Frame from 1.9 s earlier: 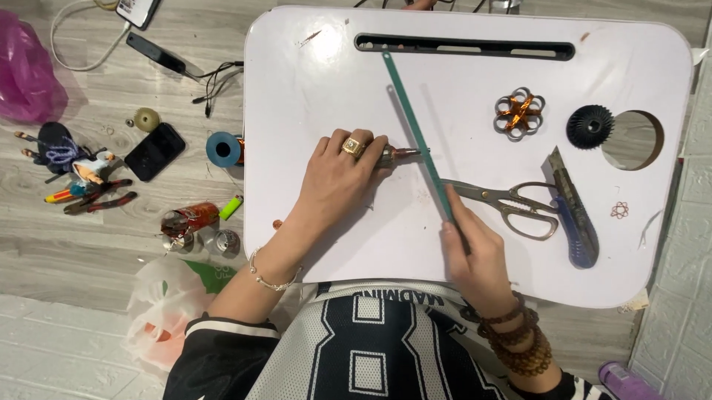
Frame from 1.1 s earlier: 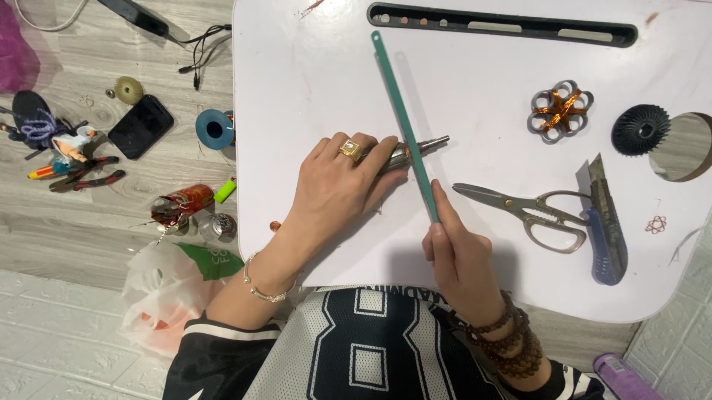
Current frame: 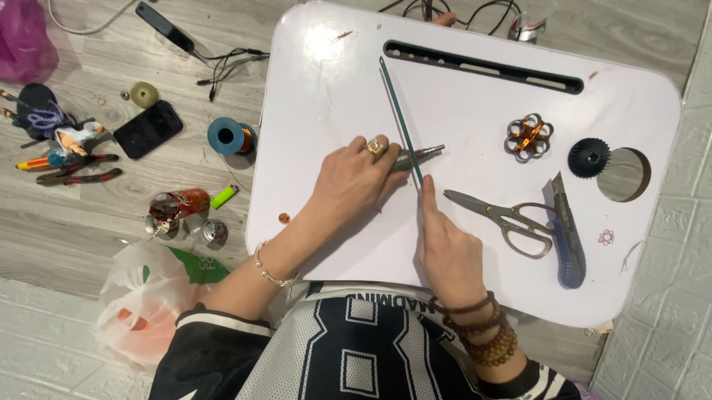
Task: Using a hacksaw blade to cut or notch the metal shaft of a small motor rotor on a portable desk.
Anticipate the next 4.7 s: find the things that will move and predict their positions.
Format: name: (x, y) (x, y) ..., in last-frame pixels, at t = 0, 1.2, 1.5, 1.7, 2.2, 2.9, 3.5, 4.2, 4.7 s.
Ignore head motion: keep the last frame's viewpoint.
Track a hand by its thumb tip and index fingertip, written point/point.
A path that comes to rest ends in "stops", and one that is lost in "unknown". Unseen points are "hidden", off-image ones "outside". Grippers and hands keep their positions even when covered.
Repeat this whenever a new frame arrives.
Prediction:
green hacksaw blade: (405, 136) (404, 132) (410, 158) (404, 133) (401, 126) (414, 151) (415, 163) (417, 138) (415, 151)
left hand: (402, 169)/(394, 146) (404, 178)/(399, 152) (405, 175)/(400, 152) (406, 176)/(402, 152) (406, 176)/(404, 151) (406, 173)/(404, 149) (406, 174)/(404, 150) (410, 175)/(408, 150) (413, 173)/(409, 146)
right hand: (432, 215)/(428, 172) (425, 210)/(422, 166) (433, 235)/(430, 192) (425, 211)/(423, 166) (423, 209)/(418, 159) (438, 232)/(432, 184) (443, 236)/(435, 193) (431, 214)/(431, 170) (429, 224)/(428, 179)

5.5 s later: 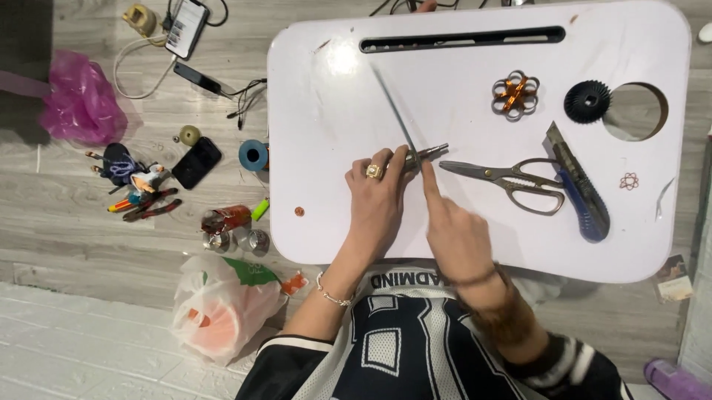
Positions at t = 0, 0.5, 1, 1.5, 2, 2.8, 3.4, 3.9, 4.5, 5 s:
green hacksaw blade: (408, 138) (401, 125) (418, 135) (405, 132) (400, 120) (403, 135) (402, 130) (400, 125) stops
right hand: (440, 206)/(427, 160) (435, 195)/(425, 152) (447, 204)/(436, 187) (435, 198)/(428, 192) (429, 186)/(424, 182) (434, 199)/(427, 195) (432, 195)/(425, 192) (430, 193)/(423, 191) (426, 185)/(422, 185) (427, 186)/(421, 186)

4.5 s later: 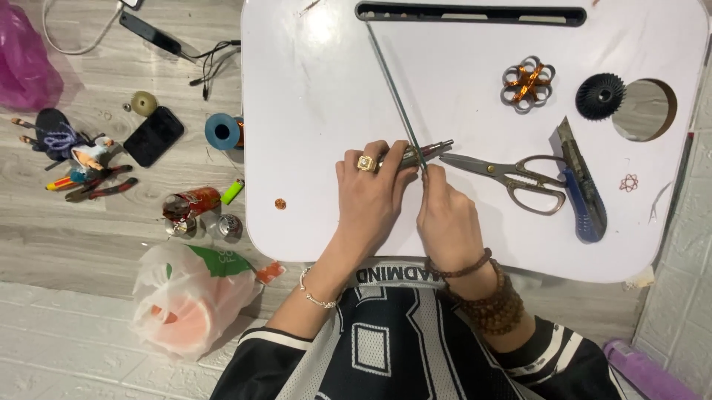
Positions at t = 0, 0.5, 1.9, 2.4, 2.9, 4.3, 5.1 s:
green hacksaw blade: (399, 106) (402, 110) (401, 119) (398, 117) (396, 132) (389, 127) (370, 141)
metal motor rotor with shaft: (411, 158) (410, 158) (408, 159) (406, 160) (404, 160) (400, 177) (398, 176)
left hand: (420, 169)/(406, 140) (421, 170)/(405, 142) (420, 169)/(406, 141) (420, 169)/(405, 143) (415, 168)/(400, 143) (419, 189)/(400, 155) (418, 205)/(399, 151)
right hand: (430, 180)/(424, 178) (430, 181)/(424, 180) (433, 191)/(429, 186) (431, 189)/(427, 187) (435, 202)/(432, 193) (430, 228)/(433, 185) (427, 217)/(426, 191)

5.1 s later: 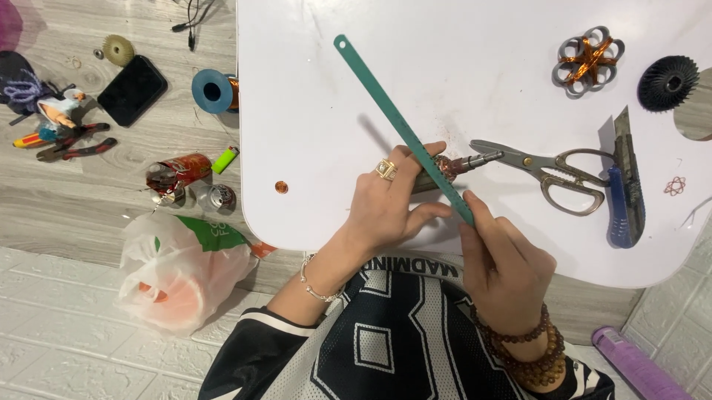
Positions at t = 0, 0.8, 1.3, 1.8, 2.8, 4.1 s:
green hacksaw blade: (405, 131) (406, 133) (401, 138) (398, 142) stops
metal motor rotor with shaft: (435, 174) (440, 175) (442, 177) (443, 176) (448, 178) (451, 178)
left hand: (457, 210)/(437, 145) (459, 201)/(439, 151) (458, 204)/(442, 153) (459, 205)/(442, 151) (460, 205)/(451, 152) (461, 199)/(451, 155)
right hand: (463, 223)/(467, 194) (468, 230)/(465, 201) (472, 217)/(464, 196) (474, 216)/(463, 197) (478, 213)/(467, 194) (482, 211)/(471, 188)

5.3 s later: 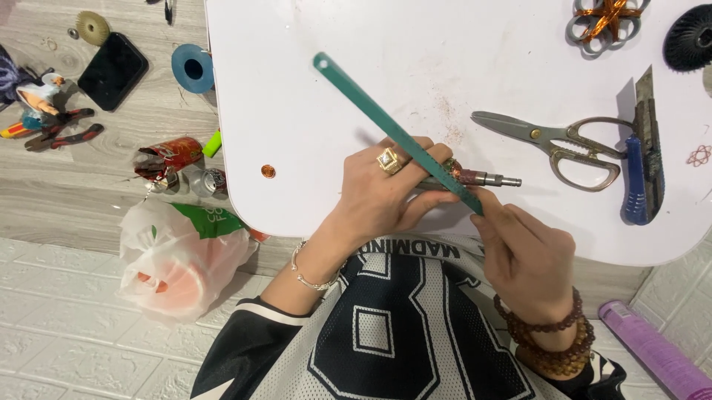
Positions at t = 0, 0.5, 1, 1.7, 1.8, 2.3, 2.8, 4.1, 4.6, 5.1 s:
green hacksaw blade: (399, 134) (389, 147) (390, 140) (391, 137) (394, 135) (411, 115) (425, 99) (427, 99) (420, 105) (419, 102)
left hand: (461, 197)/(448, 154) (458, 200)/(448, 140) (458, 197)/(442, 150) (456, 196)/(439, 147) (456, 197)/(440, 147) (456, 200)/(441, 152) stops
right hand: (478, 216)/(473, 190) (480, 213)/(474, 186) (473, 213)/(469, 185) (473, 211)/(468, 187) (473, 210)/(467, 187) (473, 224)/(459, 200) (475, 215)/(452, 193) (477, 208)/(455, 186) (472, 207)/(446, 200) (476, 209)/(460, 185)

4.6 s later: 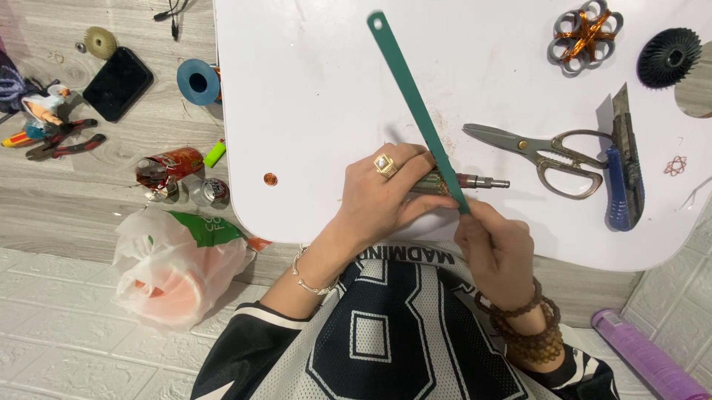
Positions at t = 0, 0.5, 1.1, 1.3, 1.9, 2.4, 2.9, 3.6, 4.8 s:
green hacksaw blade: (421, 113) (420, 110) (450, 108) (434, 119) (413, 130) (407, 134) (407, 134) (400, 135) (385, 107)
metal motor rotor with shaft: (436, 181) (437, 181) (422, 165) (410, 167) (407, 164) (401, 161) (398, 156) (394, 163) (378, 144)
left hand: (455, 206)/(433, 164) (454, 206)/(438, 162) (439, 184)/(426, 140) (419, 180)/(410, 144) (418, 179)/(405, 147) (414, 175)/(402, 141) (412, 172)/(399, 137) (408, 177)/(394, 146) (383, 164)/(376, 137)
right hand: (470, 212)/(445, 204) (473, 214)/(458, 190) (479, 216)/(470, 180) (468, 218)/(462, 180) (442, 214)/(435, 174) (445, 214)/(428, 178) (432, 210)/(425, 169) (424, 202)/(419, 161) (427, 188)/(410, 158)

